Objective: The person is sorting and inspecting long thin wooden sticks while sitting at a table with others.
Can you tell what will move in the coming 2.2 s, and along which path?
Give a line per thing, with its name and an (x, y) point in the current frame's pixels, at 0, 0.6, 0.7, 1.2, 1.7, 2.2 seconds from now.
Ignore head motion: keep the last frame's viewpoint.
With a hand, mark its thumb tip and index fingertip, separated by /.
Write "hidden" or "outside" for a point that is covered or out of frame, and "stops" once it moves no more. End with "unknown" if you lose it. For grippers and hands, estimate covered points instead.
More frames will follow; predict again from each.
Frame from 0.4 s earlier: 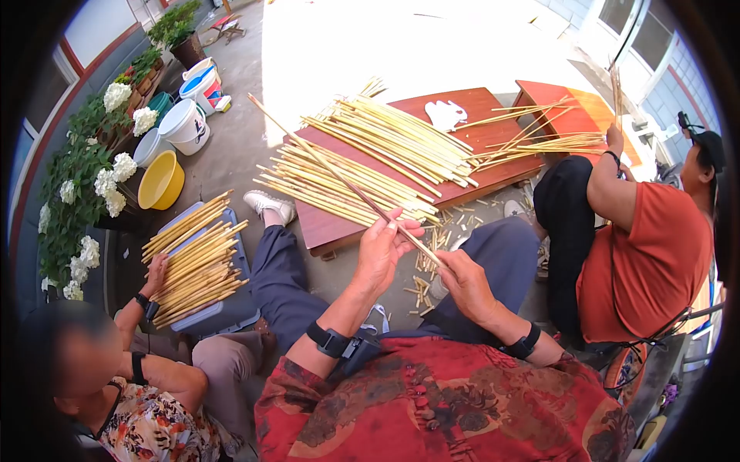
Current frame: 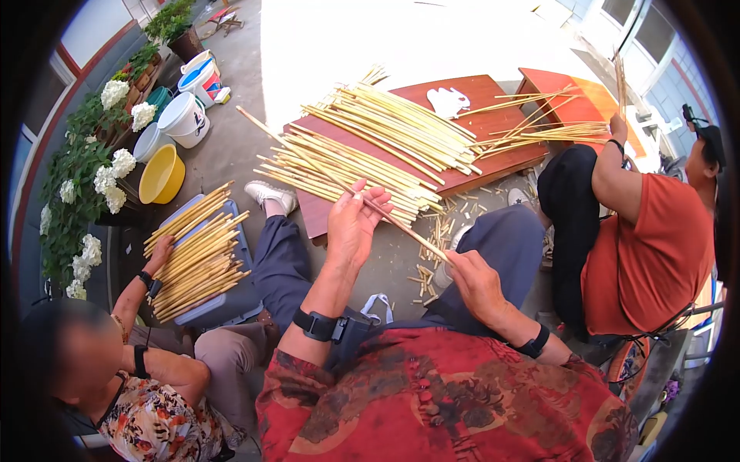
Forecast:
long thin wooden stick: (345, 187) (341, 178) (340, 179) (355, 207) (389, 233) (396, 230)
left hand: (358, 194)/(364, 181) (396, 214)/(399, 202) (394, 213)/(397, 201) (336, 189)/(344, 179) (307, 180)/(317, 169) (353, 196)/(365, 187)
right hand: (456, 271)/(452, 253) (448, 264)/(444, 245) (447, 263)/(442, 243) (470, 290)/(465, 273) (503, 311)/(501, 300) (470, 301)/(463, 294)

